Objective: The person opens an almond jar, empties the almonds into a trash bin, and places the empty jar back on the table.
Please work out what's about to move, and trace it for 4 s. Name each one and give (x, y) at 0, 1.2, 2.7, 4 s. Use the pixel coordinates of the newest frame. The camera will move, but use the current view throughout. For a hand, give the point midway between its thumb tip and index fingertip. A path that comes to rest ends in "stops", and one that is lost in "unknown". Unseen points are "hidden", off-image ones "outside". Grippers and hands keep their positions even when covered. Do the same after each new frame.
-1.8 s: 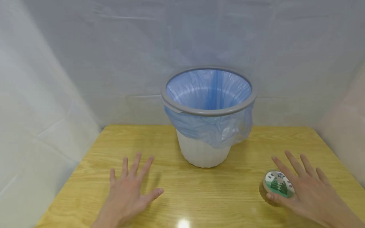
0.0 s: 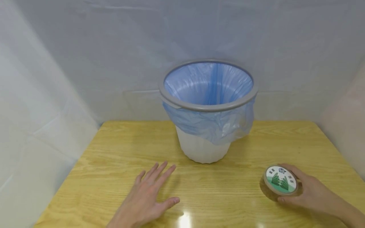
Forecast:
clear plastic almond jar: (278, 184) (266, 182) (235, 182) (220, 188)
jar lid with green and white label: (281, 180) (267, 178) (230, 181) (216, 188)
left hand: (173, 179) (182, 178) (195, 179) (208, 188)
right hand: (270, 178) (256, 177) (224, 179) (212, 186)

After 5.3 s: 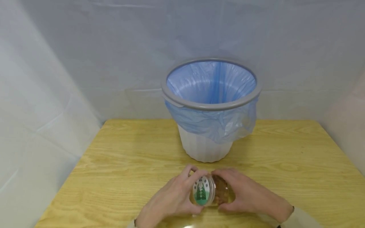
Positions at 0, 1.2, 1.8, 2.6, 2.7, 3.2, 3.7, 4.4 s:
clear plastic almond jar: (214, 191) (214, 188) (216, 187) (219, 186) stops
jar lid with green and white label: (203, 191) (201, 186) (203, 186) (205, 185) (206, 184) (205, 181) stops
left hand: (200, 188) (198, 185) (200, 183) (202, 183) (202, 182) (203, 178) stops

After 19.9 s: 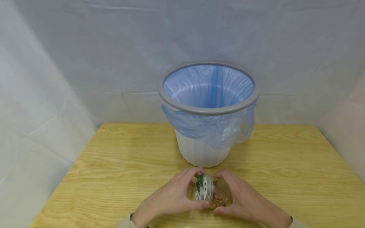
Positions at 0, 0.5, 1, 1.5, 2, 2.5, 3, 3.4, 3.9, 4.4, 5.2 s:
left hand: (202, 183) (203, 183) (202, 193) (201, 192) (201, 192) (201, 191) (202, 188) (203, 185) (201, 182) (201, 184) (200, 191)

